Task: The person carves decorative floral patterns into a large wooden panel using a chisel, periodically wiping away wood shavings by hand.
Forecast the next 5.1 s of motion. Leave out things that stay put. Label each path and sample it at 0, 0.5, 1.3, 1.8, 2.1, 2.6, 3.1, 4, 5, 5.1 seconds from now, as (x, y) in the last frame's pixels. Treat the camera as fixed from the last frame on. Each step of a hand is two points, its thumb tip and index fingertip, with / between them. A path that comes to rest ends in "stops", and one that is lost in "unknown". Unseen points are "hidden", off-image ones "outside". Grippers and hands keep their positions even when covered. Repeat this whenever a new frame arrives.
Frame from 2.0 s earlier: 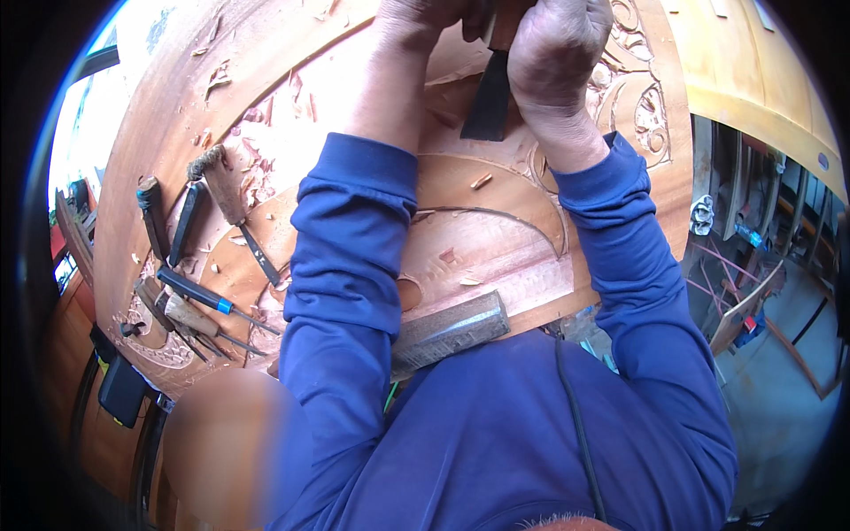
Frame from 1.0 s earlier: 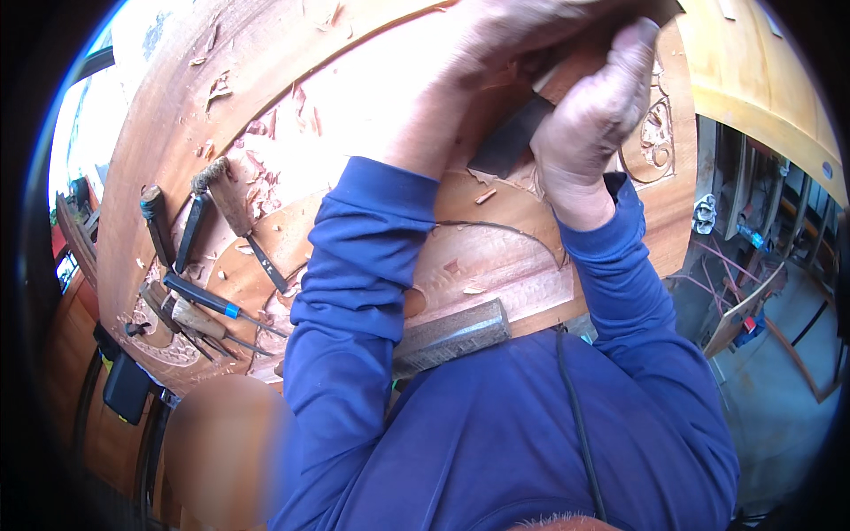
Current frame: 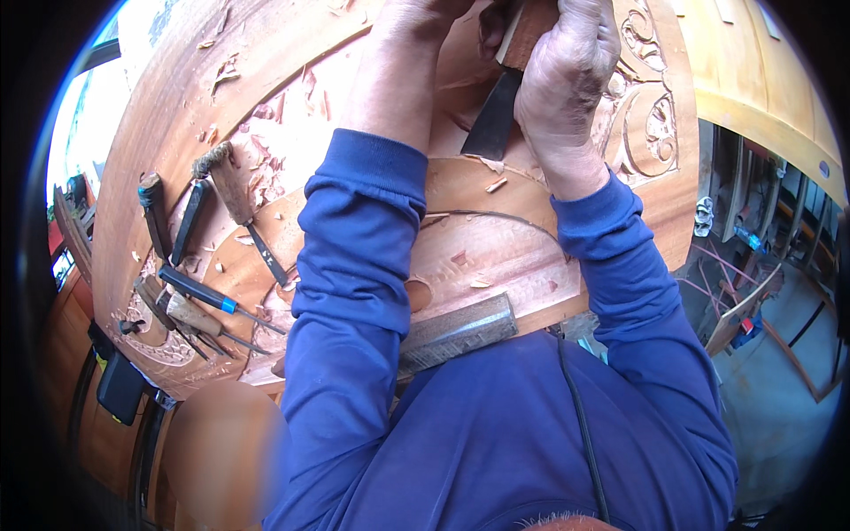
wide flat chisel with wooden handle: (514, 69) (494, 63) (533, 72) (614, 126) (582, 36) (566, 61) (564, 63) (539, 82) (567, 76) (553, 88)
right hand: outside outside outside (721, 83)/(649, 38) outside outside (671, 2)/outside outside outside outside

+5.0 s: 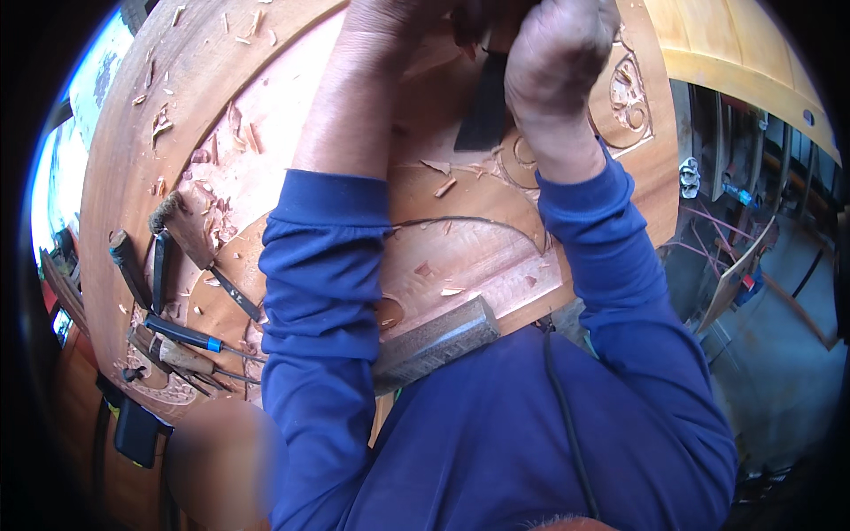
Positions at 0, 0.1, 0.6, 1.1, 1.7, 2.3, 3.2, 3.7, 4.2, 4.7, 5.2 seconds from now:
wide flat chisel with wooden handle: (497, 53) (481, 71) (489, 68) (536, 81) (501, 31) (493, 72) (457, 39) (507, 59) (664, 166) (611, 206) (593, 222)
right hand: outside outside outside (654, 25)/outside outside outside outside outside (732, 217)/(739, 178) (627, 266)/(642, 229) (604, 280)/(604, 226)

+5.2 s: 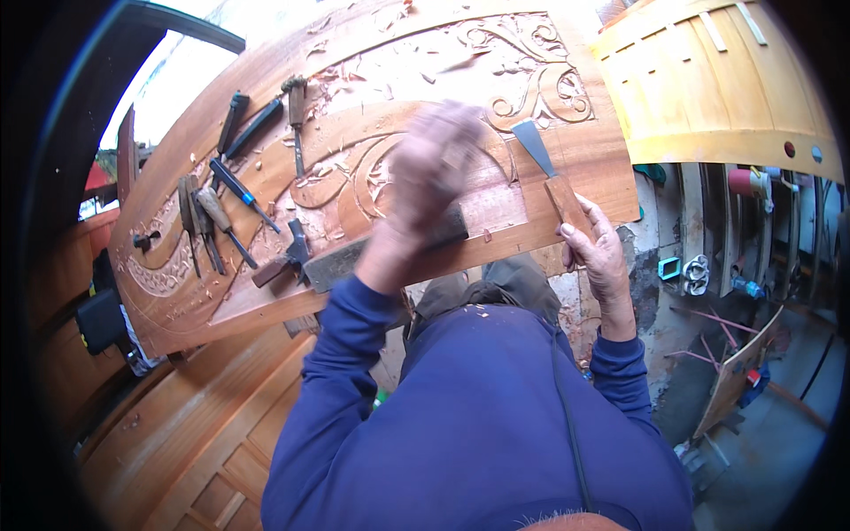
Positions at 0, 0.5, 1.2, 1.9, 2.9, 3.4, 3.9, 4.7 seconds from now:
wide flat chisel with wooden handle: (556, 182) (540, 140) (538, 138) (535, 135) (527, 126) (580, 93) (600, 92) (542, 108)
left hand: (481, 134)/(478, 110) (564, 116)/(559, 131) (553, 119)/(555, 130) (555, 120)/(553, 128) (536, 105)/(546, 116) (551, 103)/(550, 81) (472, 69)/(462, 48) (561, 88)/(549, 93)
right hand: (566, 227)/(571, 198) (572, 162)/(561, 143) (567, 168)/(558, 144) (570, 164)/(560, 140) (563, 148)/(551, 127) (596, 128)/(591, 104) (606, 126)/(609, 104) (559, 108)/(550, 100)

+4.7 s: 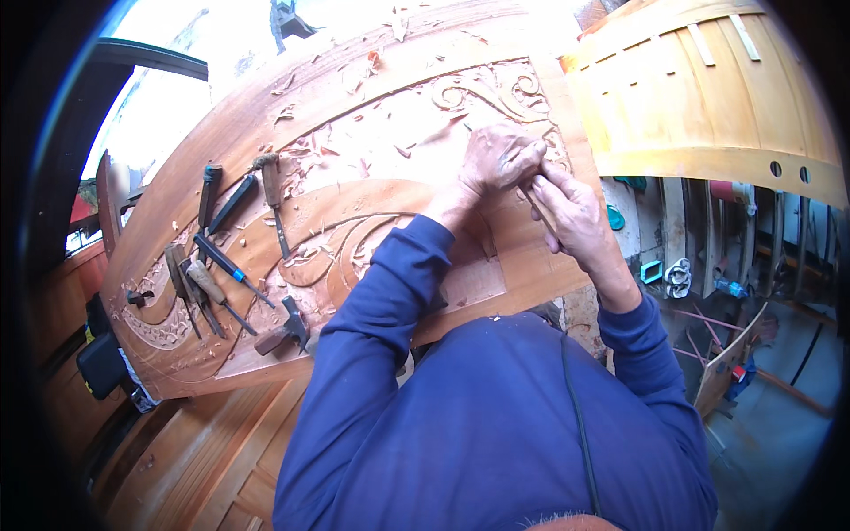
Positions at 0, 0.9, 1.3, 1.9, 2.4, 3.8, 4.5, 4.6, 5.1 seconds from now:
wide flat chisel with wooden handle: (522, 179) (524, 160) (526, 151) (521, 166) (545, 168) (536, 146) (542, 124) (542, 128) (544, 102)
left hand: (542, 157)/(529, 158) (537, 138)/(524, 150) (535, 129)/(525, 142) (534, 156)/(526, 160) (562, 134)/(548, 154) (544, 117)/(534, 133) (536, 101)/(528, 117) (540, 100)/(532, 116) (535, 84)/(533, 102)
right hand: (539, 184)/(530, 167) (592, 167)/(558, 159) (600, 149)/(565, 147) (551, 192)/(547, 162) (569, 162)/(554, 152) (627, 157)/(601, 161) (628, 114)/(590, 115) (658, 111)/(621, 113) (597, 64)/(566, 73)

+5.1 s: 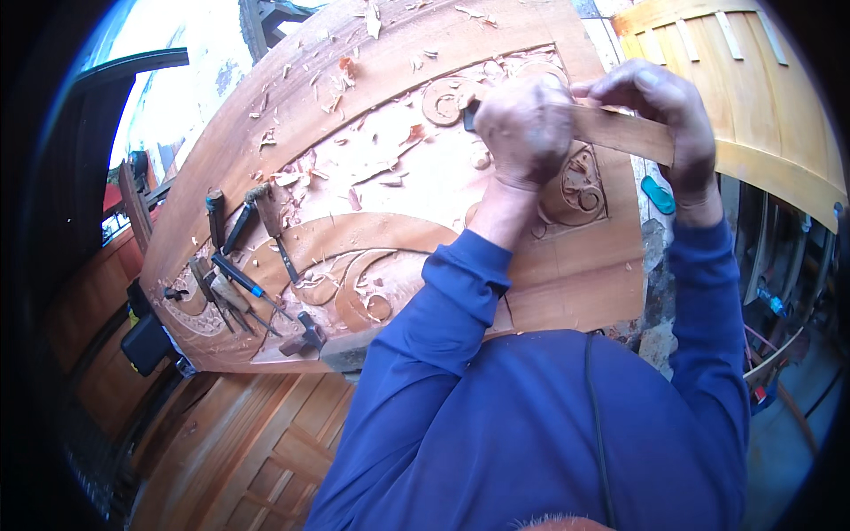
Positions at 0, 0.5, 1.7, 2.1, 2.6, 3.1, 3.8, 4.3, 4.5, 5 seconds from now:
wide flat chisel with wooden handle: (568, 123) (578, 188) (546, 177) (544, 204) (477, 219) (555, 170) (554, 169) (557, 143) (544, 95) (647, 115)
left hand: (559, 94)/(558, 114) (526, 141)/(496, 89) (558, 143)/(546, 161) (563, 172)/(548, 176) (511, 193)/(499, 181) (570, 140)/(557, 146) (563, 140)/(555, 150) (562, 124)/(567, 113) (565, 129)/(548, 52) (582, 157)/(606, 117)
right hand: (648, 78)/(601, 85) (605, 246)/(602, 198) (582, 186)/(557, 154) (578, 218)/(558, 187) (505, 242)/(512, 187) (592, 177)/(568, 158) (589, 200)/(558, 172) (598, 151)/(568, 132) (584, 77)/(557, 74) (682, 145)/(661, 101)

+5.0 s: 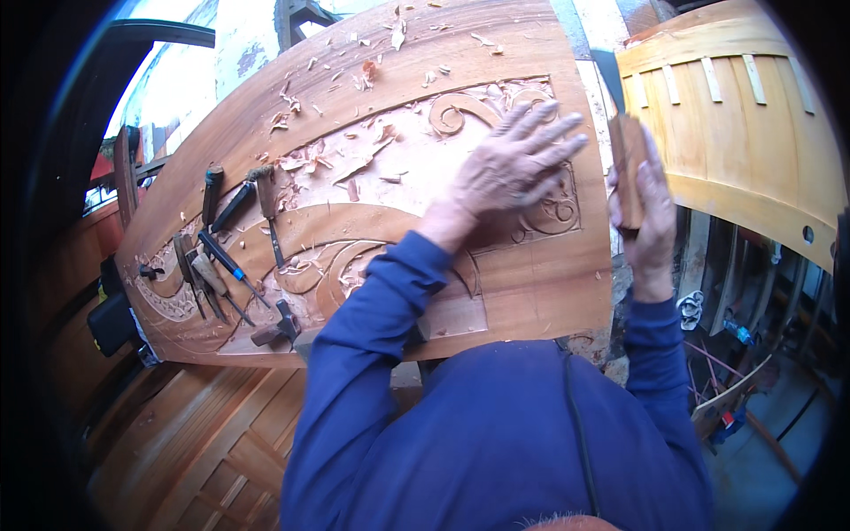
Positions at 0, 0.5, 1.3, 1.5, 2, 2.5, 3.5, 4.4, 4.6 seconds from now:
wide flat chisel with wooden handle: (624, 139) (587, 222) (518, 222) (502, 232) (497, 237) (500, 235) (503, 232) (498, 215) (498, 232)
left hand: (565, 172)/(589, 139) (385, 144)/(370, 109) (502, 198)/(510, 166) (525, 227)/(526, 208) (520, 219)/(520, 219) (520, 211)/(511, 220) (523, 213)/(517, 217) (516, 194)/(509, 204) (519, 209)/(509, 218)
right hand: (653, 163)/(638, 130) (580, 271)/(603, 228) (539, 270)/(534, 223) (516, 251)/(513, 210) (509, 259)/(507, 225) (575, 293)/(544, 263) (518, 251)/(525, 220) (511, 243)/(515, 211) (512, 255)/(518, 224)

